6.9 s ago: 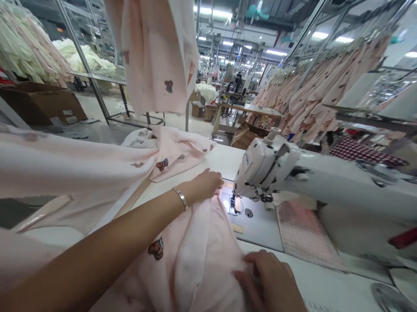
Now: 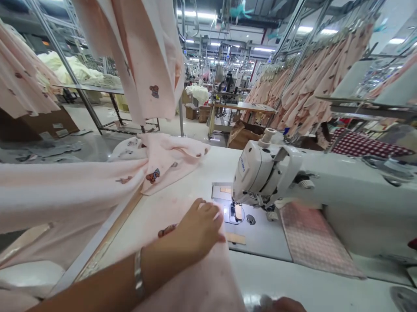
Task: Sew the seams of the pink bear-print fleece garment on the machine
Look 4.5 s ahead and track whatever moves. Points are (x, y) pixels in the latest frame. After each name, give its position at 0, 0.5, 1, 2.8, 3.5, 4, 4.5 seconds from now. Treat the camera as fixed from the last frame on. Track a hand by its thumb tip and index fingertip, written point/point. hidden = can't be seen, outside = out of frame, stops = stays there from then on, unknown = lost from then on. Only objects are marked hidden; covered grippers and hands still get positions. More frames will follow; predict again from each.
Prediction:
pink bear-print fleece garment: (189, 269) (198, 260) (202, 259) (192, 217) (190, 218) (184, 222) (190, 282)
left hand: (227, 236)/(222, 224) (245, 250)/(239, 220) (238, 226)/(229, 227) (235, 260)/(233, 250) (232, 219)/(230, 221) (230, 239)/(233, 236) (223, 209)/(224, 214)

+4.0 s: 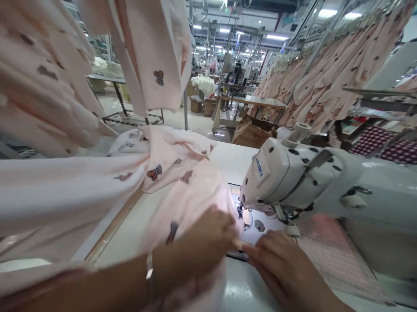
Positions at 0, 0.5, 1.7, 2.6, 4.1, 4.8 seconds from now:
pink bear-print fleece garment: (186, 225) (190, 295) hidden hidden (182, 288) (170, 257)
left hand: (237, 248)/(241, 244) (230, 214)/(231, 218) unknown

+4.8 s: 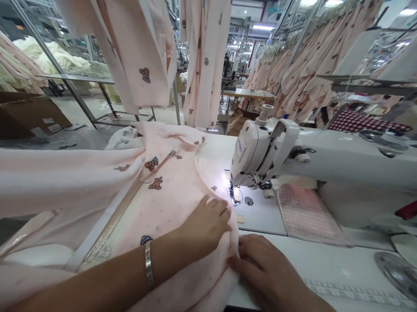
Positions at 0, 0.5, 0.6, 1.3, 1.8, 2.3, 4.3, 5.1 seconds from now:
pink bear-print fleece garment: (173, 230) (183, 221) (185, 221) (189, 214) (186, 234) (173, 211) hidden (207, 242)
left hand: (228, 221)/(231, 213) (230, 210)/(232, 201) (230, 209)/(232, 202) (225, 180)/(224, 184) (219, 233)/(230, 223) (175, 219)/(186, 209) unknown
right hand: (241, 260)/(232, 263) (243, 243)/(231, 241) (241, 245)/(230, 241) (237, 210)/(231, 204) (150, 225)/(144, 202) (250, 223)/(238, 213) unknown

